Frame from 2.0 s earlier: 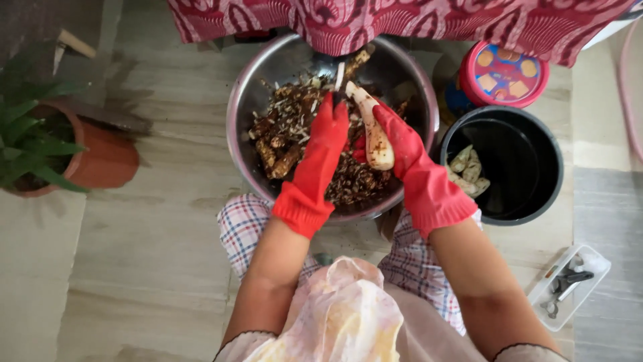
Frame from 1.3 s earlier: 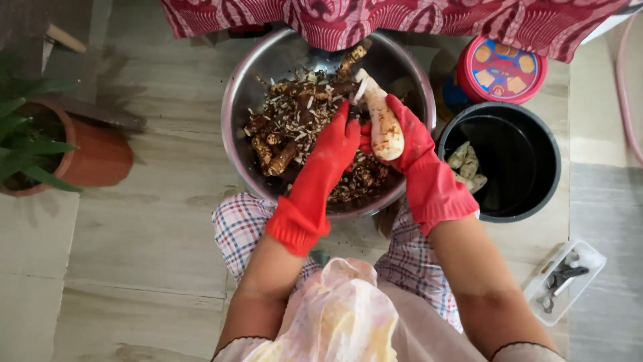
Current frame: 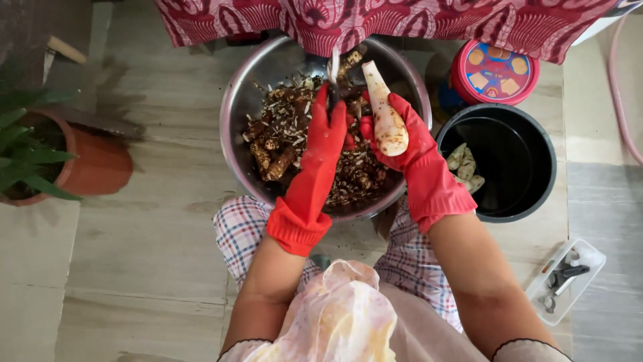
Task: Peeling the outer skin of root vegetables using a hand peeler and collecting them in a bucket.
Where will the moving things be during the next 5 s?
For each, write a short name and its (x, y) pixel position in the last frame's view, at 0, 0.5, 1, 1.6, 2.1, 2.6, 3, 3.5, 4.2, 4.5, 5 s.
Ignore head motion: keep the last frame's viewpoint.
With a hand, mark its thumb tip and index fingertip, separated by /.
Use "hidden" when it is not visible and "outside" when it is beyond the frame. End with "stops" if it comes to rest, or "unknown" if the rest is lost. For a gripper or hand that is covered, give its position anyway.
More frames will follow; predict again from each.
pale pink peeler with black handle: (333, 82) (350, 95) (365, 126) (375, 136) (364, 109) (358, 93) (355, 124) (348, 108) (356, 125) (346, 108) (332, 88)
long tapered white peeled cassava root: (384, 111) (377, 119) (394, 89) (394, 85) (381, 94) (377, 103) (377, 104) (372, 117) (377, 109) (370, 116) (363, 123)
left hand: (345, 106)/(332, 91) (352, 118)/(348, 99) (358, 149)/(359, 125) (365, 154)/(365, 131) (364, 135)/(360, 113) (353, 114)/(350, 97) (352, 145)/(346, 120) (343, 131)/(341, 109) (351, 152)/(347, 122) (340, 132)/(335, 103) (328, 107)/(326, 88)
right hand: (399, 94)/(373, 107) (390, 99)/(362, 106) (410, 82)/(381, 76) (406, 77)/(383, 77) (393, 86)/(389, 84) (390, 85)/(375, 85) (367, 100)/(361, 94) (377, 105)/(358, 101) (382, 89)/(361, 81) (378, 91)/(354, 97) (369, 112)/(353, 104)

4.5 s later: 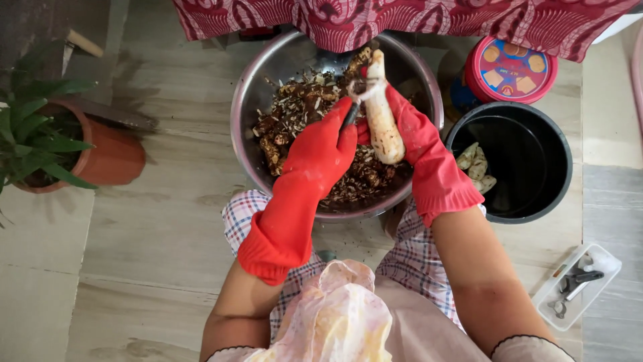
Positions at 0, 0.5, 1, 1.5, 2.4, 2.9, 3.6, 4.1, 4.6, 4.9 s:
pale pink peeler with black handle: (357, 102) (344, 81) (378, 144) (378, 144) (365, 116) (367, 105) (377, 138) (387, 133) (378, 114) (381, 132)
long tapered white peeled cassava root: (381, 111) (374, 118) (404, 91) (399, 98) (397, 102) (391, 102) (401, 95) (409, 92) (392, 94) (401, 93)
left hand: (350, 125)/(346, 96) (339, 101)/(338, 81) (371, 177)/(370, 143) (371, 170)/(371, 140) (361, 142)/(356, 117) (365, 138)/(360, 110) (366, 165)/(367, 135) (379, 161)/(378, 132) (372, 145)/(371, 119) (371, 154)/(371, 128)
right hand: (390, 85)/(366, 91) (380, 107)/(365, 98) (422, 70)/(407, 65) (414, 74)/(398, 70) (418, 80)/(397, 74) (404, 78)/(388, 73) (421, 78)/(396, 74) (389, 105)/(395, 66) (411, 78)/(388, 86) (417, 76)/(393, 83)

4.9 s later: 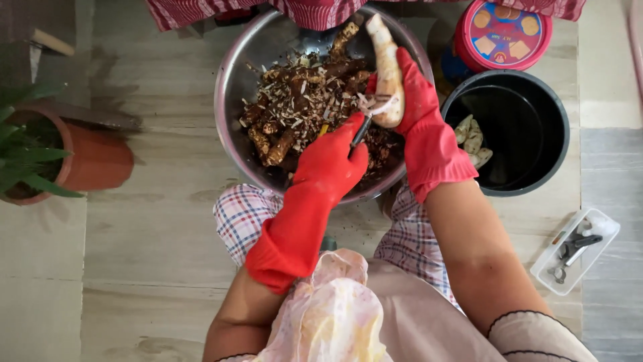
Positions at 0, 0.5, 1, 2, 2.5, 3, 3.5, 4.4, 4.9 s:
pale pink peeler with black handle: (369, 116) (356, 92) (361, 98) (347, 90) (316, 57) (289, 54) (271, 60) (256, 55) (235, 58)
long tapered white peeled cassava root: (388, 72) (377, 87) (375, 85) (359, 79) (380, 73) (494, 143) (484, 122) stops
left hand: (359, 140)/(358, 113) (349, 118)/(346, 92) (356, 127)/(351, 97) (347, 116)/(340, 96) (314, 88)/(307, 67) (285, 80)/(278, 54) (271, 86)/(264, 58) (258, 90)/(245, 60) (242, 95)/(224, 65)
right hand: (403, 52)/(379, 62) (391, 66)/(370, 83) (352, 106)/(375, 65) (368, 108)/(374, 62) (379, 108)/(389, 61) (475, 130)/(482, 123) (454, 67)/(467, 47) (307, 133)/(310, 114) (289, 134)/(290, 118)

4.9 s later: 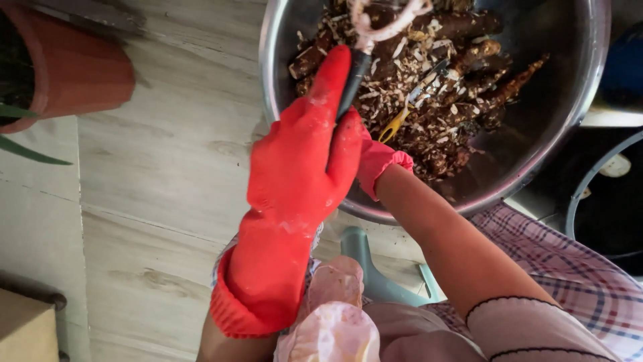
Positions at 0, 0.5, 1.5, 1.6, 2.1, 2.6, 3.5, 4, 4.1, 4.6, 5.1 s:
pale pink peeler with black handle: (363, 50) (377, 43) (459, 141) (461, 154) (459, 169) (458, 122) (451, 167) (473, 129) (462, 152) (469, 131) (467, 104)
thick brown-skinned cassava root: hidden hidden (461, 123) (475, 119) (460, 131) (448, 138) (443, 134) (454, 132) (454, 129) (450, 132) (450, 132)
left hand: (353, 123)/(338, 57) (368, 117)/(353, 44) (451, 167)/(449, 140) (453, 178)/(452, 150) (448, 196)/(445, 171) (453, 137)/(445, 125) (449, 188)/(439, 177) (467, 139)/(453, 131) (462, 164)/(444, 163) (465, 136)/(452, 132) (465, 125)/(453, 115)
right hand: (360, 114)/(368, 89) (366, 127)/(373, 103) (471, 138)/(465, 133) (470, 144)/(493, 130) (454, 155)/(450, 142) (419, 163)/(464, 145) (413, 163)/(458, 144) (438, 149)/(452, 147) (434, 150)/(460, 136) (453, 152)/(455, 142) (465, 144)/(438, 144)

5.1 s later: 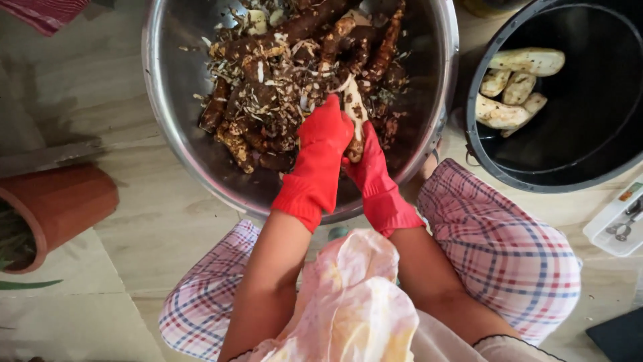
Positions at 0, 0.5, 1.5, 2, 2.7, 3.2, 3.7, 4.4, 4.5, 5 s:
pale pink peeler with black handle: (339, 92) (343, 87) (340, 133) (342, 106) (342, 135) (333, 102) (347, 85) (344, 110) (342, 135) (340, 97)
left hand: (343, 112)/(336, 105) (350, 114)/(341, 95) (338, 152)/(338, 140) (341, 116)/(339, 105) (341, 153)/(338, 145) (332, 117)/(329, 109) (348, 108)/(342, 95) (345, 126)/(339, 117) (342, 152)/(338, 144) (340, 110)/(335, 98)
right hand: (367, 122)/(352, 130) (366, 129)/(357, 136) (367, 123)/(350, 134) (365, 131)/(348, 141) (362, 129)/(351, 138) (356, 124)/(349, 133) (365, 124)/(352, 133) (363, 126)/(353, 132) (361, 129)/(357, 128) (354, 129)/(353, 129)

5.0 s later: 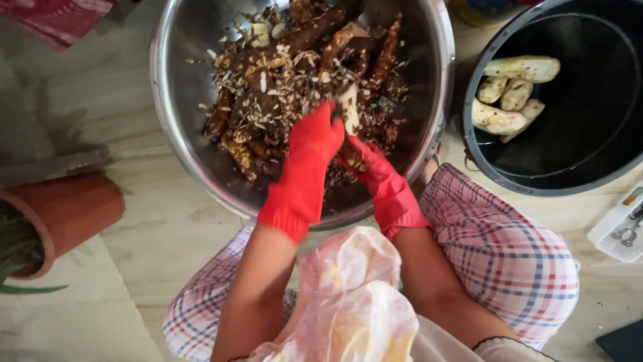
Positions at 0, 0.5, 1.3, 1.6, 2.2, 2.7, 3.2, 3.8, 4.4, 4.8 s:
pale pink peeler with black handle: (338, 105) (340, 116) (342, 106) (348, 86) (335, 117) (337, 138) (341, 138) (336, 122) (342, 119) (334, 92)
left hand: (337, 117)/(333, 105) (340, 136)/(336, 130) (345, 127)/(342, 123) (345, 102)/(341, 89) (335, 133)/(332, 125) (336, 156)/(334, 144) (344, 165)/(339, 147) (338, 140)/(336, 134) (340, 135)/(338, 128) (333, 108)/(327, 101)
right hand: (352, 135)/(351, 135) (352, 135)/(363, 127) (356, 141)/(363, 135) (354, 138)/(361, 135) (341, 160)/(357, 137) (340, 165)/(356, 137) (367, 134)/(358, 141) (357, 135)/(353, 140) (364, 133)/(354, 141) (373, 129)/(363, 134)

